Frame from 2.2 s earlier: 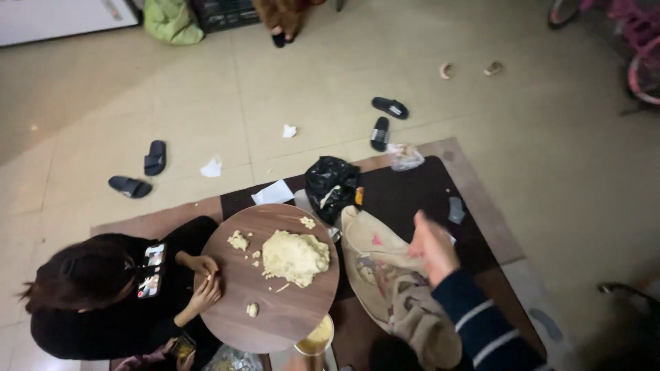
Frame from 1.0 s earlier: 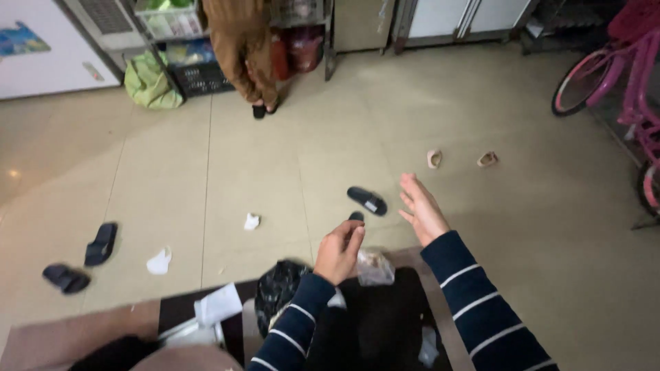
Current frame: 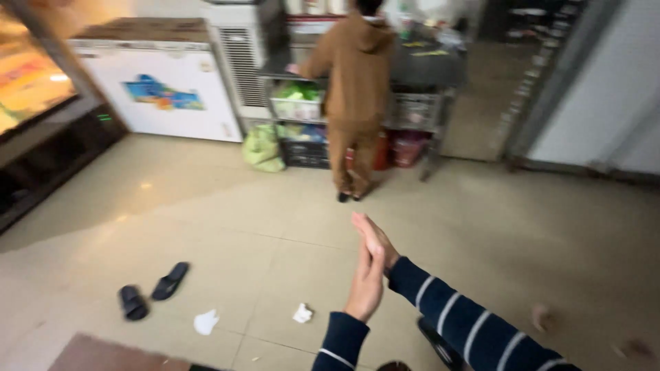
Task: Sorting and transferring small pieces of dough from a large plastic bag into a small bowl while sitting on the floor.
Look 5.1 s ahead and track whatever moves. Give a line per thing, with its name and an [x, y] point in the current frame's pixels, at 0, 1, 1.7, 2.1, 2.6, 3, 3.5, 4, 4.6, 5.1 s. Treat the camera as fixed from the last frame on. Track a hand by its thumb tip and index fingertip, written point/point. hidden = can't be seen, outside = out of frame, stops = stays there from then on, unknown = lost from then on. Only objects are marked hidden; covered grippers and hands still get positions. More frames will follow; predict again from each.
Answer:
left hand: [379, 251]/[370, 231] [585, 252]/[556, 237] [569, 213]/[551, 214] [411, 216]/[410, 219] [362, 220]/[362, 223] [338, 224]/[337, 227] [289, 210]/[268, 223] [200, 214]/[191, 215] [80, 160]/[83, 159] [28, 115]/[22, 122]
right hand: [366, 220]/[355, 216] [555, 228]/[535, 228] [533, 194]/[524, 193] [400, 195]/[398, 183] [363, 188]/[370, 178] [338, 188]/[344, 187] [270, 225]/[264, 230] [211, 213]/[207, 219] [101, 166]/[103, 182] [48, 136]/[44, 140]

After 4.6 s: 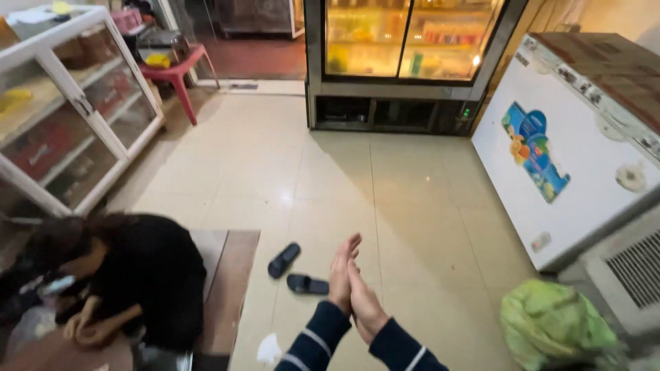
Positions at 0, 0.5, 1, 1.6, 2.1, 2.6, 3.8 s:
left hand: [347, 249]/[358, 237] [380, 156]/[375, 149] [573, 321]/[579, 351] unknown
right hand: [355, 268]/[346, 266] [379, 170]/[378, 164] [550, 336]/[543, 326] outside unknown

